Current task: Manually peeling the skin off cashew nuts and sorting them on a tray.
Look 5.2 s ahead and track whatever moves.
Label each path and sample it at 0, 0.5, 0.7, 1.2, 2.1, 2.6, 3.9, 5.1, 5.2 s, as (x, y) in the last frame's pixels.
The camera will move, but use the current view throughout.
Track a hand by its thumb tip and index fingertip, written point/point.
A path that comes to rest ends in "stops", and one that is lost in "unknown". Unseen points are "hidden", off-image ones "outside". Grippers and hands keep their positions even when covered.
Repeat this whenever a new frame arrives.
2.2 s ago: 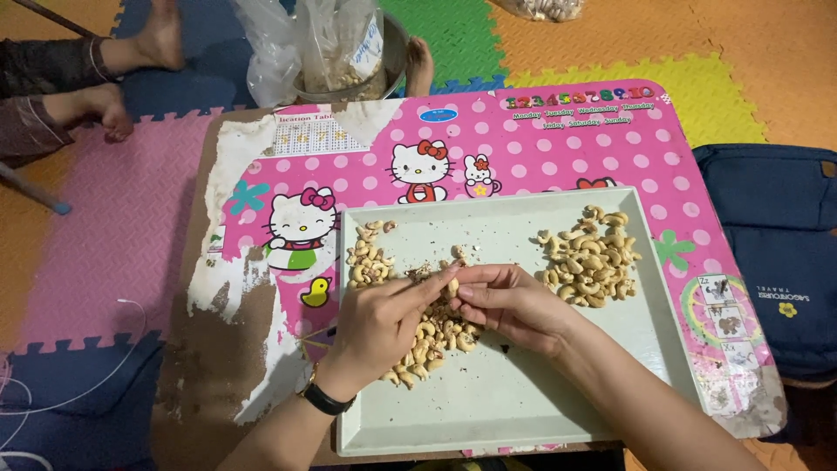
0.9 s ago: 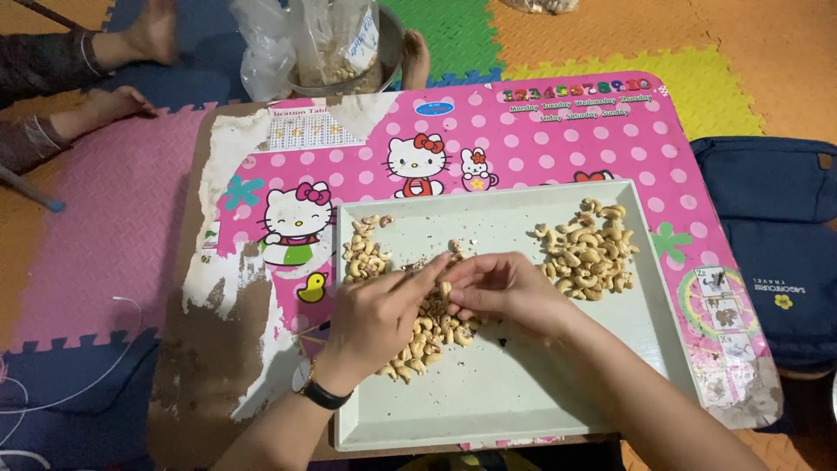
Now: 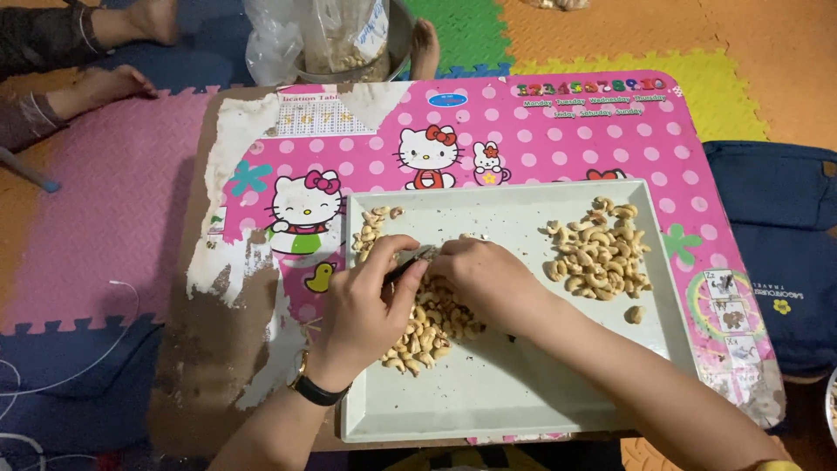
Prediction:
small peeling knife: (405, 264) (406, 266) (410, 268) (414, 278) (423, 289) (424, 287) (405, 275) (410, 282) (410, 282)
cashew nut: hidden hidden hidden (452, 264) (464, 269) (472, 261) (441, 269) (463, 265) (462, 264)
left hand: (424, 263)/(421, 250) (426, 268)/(430, 251) (428, 269)/(432, 251) (427, 272)/(441, 261) (435, 281)/(465, 256) (434, 284)/(460, 254) (414, 267)/(432, 230) (435, 270)/(465, 240) (433, 268)/(461, 240)
right hand: (449, 280)/(434, 276) (439, 278)/(430, 278) (442, 270)/(432, 274) (461, 271)/(452, 262) (474, 274)/(467, 261) (476, 272)/(467, 249) (445, 278)/(440, 265) (474, 260)/(462, 255) (474, 259)/(460, 255)

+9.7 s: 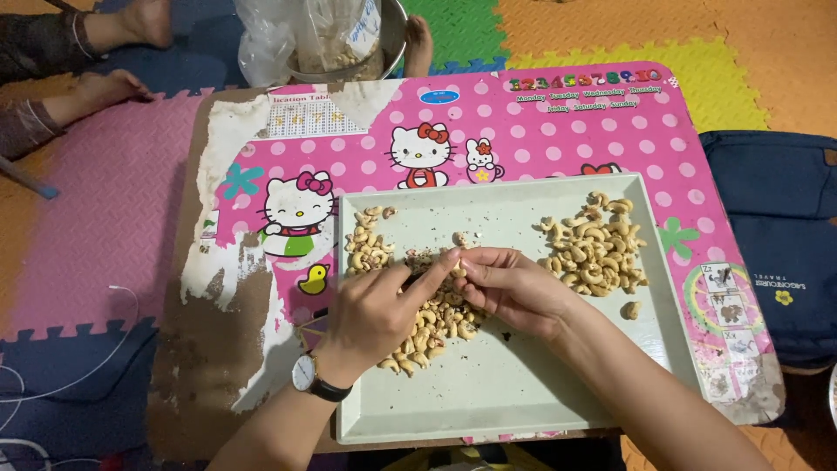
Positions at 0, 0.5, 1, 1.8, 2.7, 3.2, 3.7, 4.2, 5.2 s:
left hand: (418, 269)/(454, 250) (423, 266)/(452, 247) (434, 284)/(456, 251) (423, 276)/(455, 252) (422, 278)/(453, 259) (435, 287)/(457, 256) (431, 281)/(457, 259) stops
right hand: (467, 264)/(452, 260) (466, 267)/(450, 260) (466, 270)/(460, 252) (466, 271)/(459, 263) (468, 277)/(454, 269) (465, 272)/(457, 263) (467, 276)/(457, 270) (470, 265)/(452, 253) (462, 281)/(454, 261)

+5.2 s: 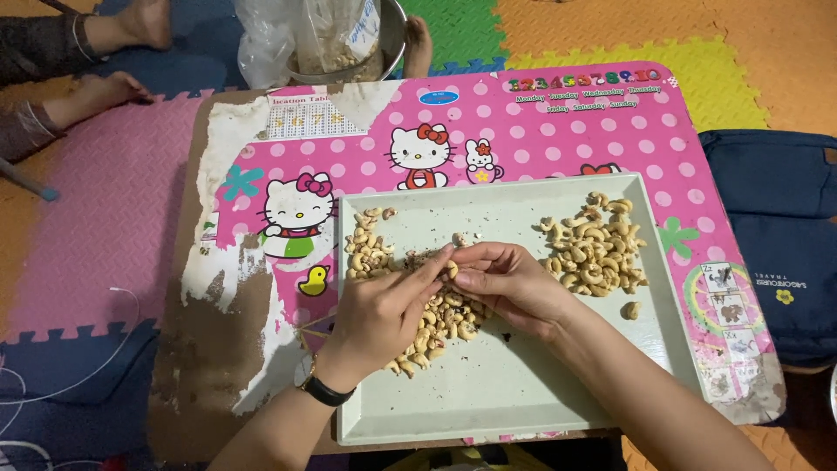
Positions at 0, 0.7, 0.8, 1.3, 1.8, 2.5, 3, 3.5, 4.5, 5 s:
small peeling knife: (411, 293) (413, 289) (413, 288) (394, 280) (406, 289) (412, 285) (404, 283) (400, 285) (409, 293) (429, 297)
cashew nut: (451, 270) (483, 259) (483, 256) (474, 251) (460, 265) (458, 270) (518, 243) hidden hidden hidden
cashew nut: hidden hidden hidden hidden hidden hidden hidden hidden (524, 316) (491, 286)
left hand: (430, 278)/(450, 249) (431, 280)/(451, 250) (428, 279)/(448, 251) (417, 266)/(422, 278) (430, 279)/(426, 276) (426, 286)/(440, 253) (415, 281)/(431, 254) (416, 280)/(430, 254) (433, 292)/(443, 261) (446, 300)/(466, 264)
right hand: (463, 282)/(455, 261) (460, 269)/(454, 257) (461, 273)/(453, 258) (475, 247)/(454, 256) (476, 259)/(454, 261) (472, 270)/(448, 255) (523, 243)/(520, 241) (496, 259)/(483, 254) (539, 330)/(526, 319) (495, 306)/(503, 296)

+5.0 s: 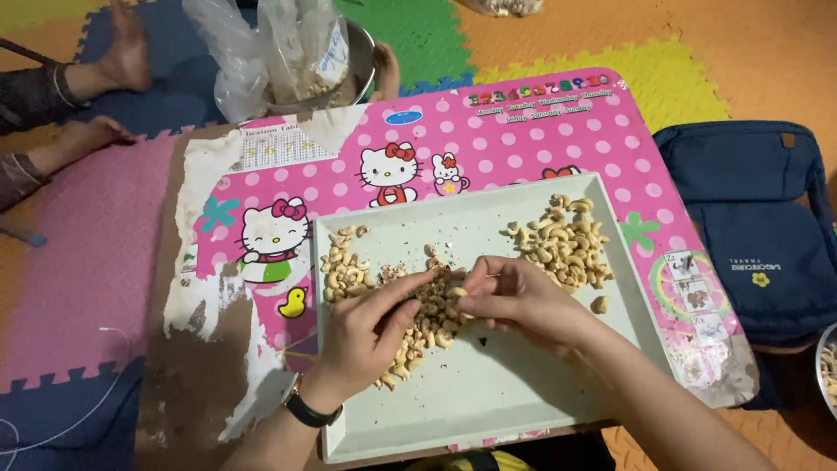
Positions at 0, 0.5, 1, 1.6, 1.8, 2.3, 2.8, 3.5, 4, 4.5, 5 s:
small peeling knife: (396, 305) (382, 312) (390, 305) (391, 304) (392, 303) (393, 308) (389, 311) (375, 299) (391, 286) (378, 293) (381, 311)
cashew nut: (459, 292) (430, 297) (436, 287) (435, 294) (435, 292) (436, 288) (431, 292) (458, 275) (521, 262) hidden hidden
left hand: (413, 307)/(428, 272) (408, 303)/(425, 266) (409, 308)/(426, 265) (400, 303)/(428, 270) (397, 303)/(429, 269) (411, 304)/(430, 269) (402, 304)/(429, 272) (394, 288)/(415, 262) (405, 284)/(405, 284) (396, 287)/(401, 280) (404, 298)/(424, 270)
right hand: (463, 310)/(471, 300) (443, 305)/(427, 293) (444, 301)/(430, 280) (444, 304)/(435, 290) (443, 304)/(435, 291) (442, 304)/(436, 287) (440, 310)/(431, 286) (465, 292)/(455, 273) (524, 270)/(527, 260) (435, 295)/(427, 277) (446, 290)/(433, 270)

